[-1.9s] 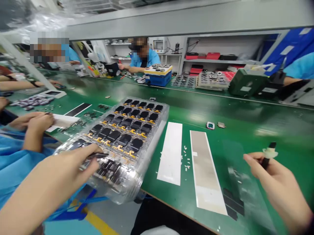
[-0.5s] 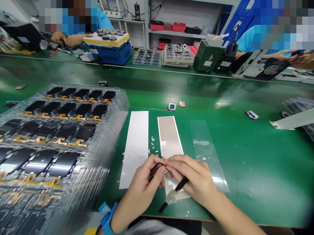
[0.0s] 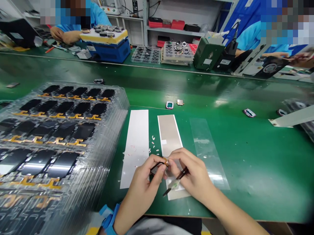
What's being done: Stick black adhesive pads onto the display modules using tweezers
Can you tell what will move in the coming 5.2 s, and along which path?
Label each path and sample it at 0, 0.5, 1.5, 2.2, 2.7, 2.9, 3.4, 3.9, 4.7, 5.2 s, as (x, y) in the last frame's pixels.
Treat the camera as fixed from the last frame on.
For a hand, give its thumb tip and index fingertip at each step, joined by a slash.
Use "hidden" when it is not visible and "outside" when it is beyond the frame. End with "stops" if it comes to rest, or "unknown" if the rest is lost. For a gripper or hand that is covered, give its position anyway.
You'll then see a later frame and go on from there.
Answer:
black tweezers with taped grip: (177, 181) (170, 186) (179, 154) (181, 156) (182, 160) (182, 160) (181, 160) (176, 153) (207, 190) (207, 190)
left hand: (165, 164)/(166, 167) (162, 163)/(165, 166) (159, 168)/(159, 168) (156, 166)/(155, 167) (155, 163)/(155, 168) (155, 162)/(155, 168) (158, 164)/(157, 167) (160, 164)/(157, 166) (160, 216)/(171, 224) (161, 216)/(177, 222)
right hand: (172, 161)/(168, 163) (171, 166)/(163, 161) (157, 162)/(164, 163) (160, 163)/(163, 168) (161, 163)/(162, 169) (161, 164)/(163, 170) (162, 164)/(166, 171) (167, 155)/(167, 163) (190, 188)/(186, 187) (190, 189)/(188, 191)

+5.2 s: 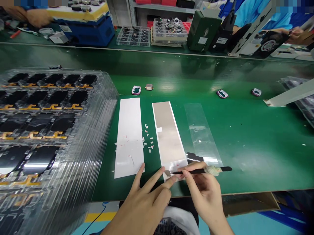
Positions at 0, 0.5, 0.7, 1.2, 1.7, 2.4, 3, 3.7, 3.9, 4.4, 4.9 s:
black tweezers with taped grip: (201, 171) (210, 171) (205, 170) (204, 170) (204, 171) (202, 166) (240, 164) (233, 169) (232, 169) (239, 168) (253, 194)
display module with orange flex cable: hidden (157, 160) (160, 161) (161, 161) (160, 161) (160, 162) (180, 169) (192, 172) (192, 173) (188, 173) (175, 167)
beige square adhesive patch: (167, 173) (167, 160) (162, 162) (163, 163) (162, 163) (162, 164) hidden hidden hidden hidden hidden
left hand: (157, 199)/(173, 202) (159, 156)/(160, 158) (157, 155)/(158, 156) (157, 154)/(158, 157) (157, 155)/(159, 158) (158, 156)/(159, 159) (184, 170)/(185, 173) (196, 175)/(196, 177) (196, 175)/(196, 177) (193, 173)/(196, 176) (183, 169)/(189, 170)
right hand: (185, 172)/(183, 174) (195, 164)/(195, 166) (189, 163)/(190, 165) (188, 163)/(190, 166) (187, 163)/(190, 166) (187, 161)/(189, 163) (219, 163)/(223, 164) (215, 169)/(216, 170) (216, 169)/(217, 170) (223, 166)/(226, 165) (212, 177)/(228, 187)

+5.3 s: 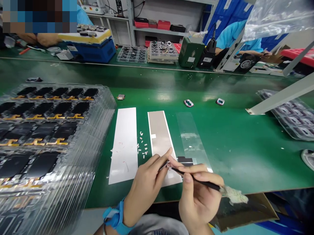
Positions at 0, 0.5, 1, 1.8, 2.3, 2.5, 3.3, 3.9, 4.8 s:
black tweezers with taped grip: (213, 186) (206, 181) (205, 181) (205, 182) (205, 175) (204, 175) (203, 179) (204, 179) (156, 93)
display module with orange flex cable: (164, 166) (160, 160) (160, 159) (160, 159) (161, 159) (161, 159) (161, 159) (161, 160) (134, 99)
left hand: (166, 163)/(174, 148) (165, 165)/(170, 143) (164, 163)/(170, 142) (164, 165)/(170, 143) (165, 165)/(168, 143) (165, 164)/(168, 143) (165, 165)/(169, 143) (164, 165)/(170, 144) (84, 210)/(69, 180)
right hand: (188, 171)/(196, 177) (181, 169)/(192, 175) (182, 169)/(191, 174) (182, 170)/(191, 174) (185, 167)/(192, 170) (185, 166)/(191, 169) (181, 168)/(188, 173) (182, 170)/(189, 174) (149, 101)/(151, 106)

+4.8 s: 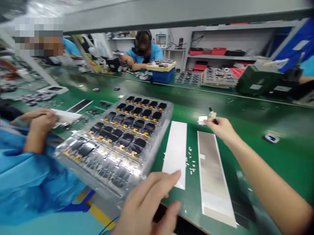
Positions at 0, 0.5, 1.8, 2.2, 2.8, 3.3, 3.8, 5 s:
black tweezers with taped grip: (213, 116) (219, 116) (207, 202) (201, 166) (218, 167) (215, 168) (217, 172) outside
display module with orange flex cable: (86, 149) (82, 148) (196, 173) (195, 176) (194, 170) (195, 172) (194, 171) hidden
left hand: (170, 190)/(176, 164) (82, 148)/(87, 145) (196, 177)/(198, 182) (195, 177)/(194, 182) (193, 170)/(191, 174) (191, 173)/(190, 176) (190, 170)/(189, 174) (212, 234)/outside
right hand: (204, 122)/(204, 126) (214, 120)/(216, 122) (206, 175)/(200, 174) (198, 165)/(194, 165) (195, 170)/(195, 177) (194, 173)/(195, 179) (194, 171)/(197, 180) (257, 229)/(260, 230)

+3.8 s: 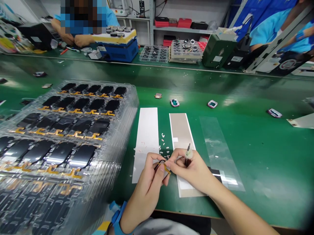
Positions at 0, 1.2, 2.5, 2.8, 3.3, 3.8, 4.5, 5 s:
black tweezers with taped grip: (188, 155) (252, 201) (258, 203) (240, 198) (237, 198) (237, 197) (264, 205) (263, 197)
display module with orange flex cable: (161, 167) hidden (200, 190) (199, 181) (195, 179) (195, 179) (191, 181) (223, 193)
beige square adhesive patch: hidden hidden (208, 192) (191, 183) (190, 181) (190, 182) (183, 181) hidden
left hand: (162, 161)/(163, 165) (190, 213)/(201, 220) (195, 191)/(195, 192) (187, 171)/(189, 176) (184, 171)/(189, 177) (185, 172)/(189, 178) (189, 174)/(182, 178) (213, 194)/(217, 196)
right hand: (165, 162)/(170, 169) (225, 193)/(227, 193) (239, 196)/(246, 199) (218, 187)/(225, 192) (215, 185)/(224, 192) (213, 184)/(224, 190) (240, 192)/(250, 194) (236, 189)/(237, 188)

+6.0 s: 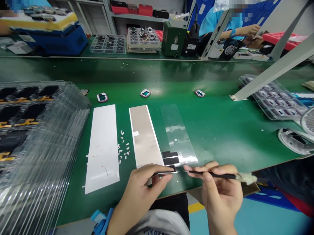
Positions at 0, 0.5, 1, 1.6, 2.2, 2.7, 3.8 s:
black tweezers with taped grip: (223, 176) (209, 189) (200, 186) (196, 182) (196, 178) (195, 178) (195, 181)
display module with orange flex cable: (163, 173) (155, 171) (154, 169) (154, 164) stops
left hand: (169, 174)/(172, 173) (161, 172)/(168, 171) (156, 165)/(163, 146) (154, 166)/(159, 143) stops
right hand: (205, 170)/(212, 171) (182, 178)/(190, 183) (176, 174)/(183, 180) (173, 170)/(179, 175) (174, 169)/(180, 173) (175, 169)/(181, 172) (172, 171)/(176, 176)

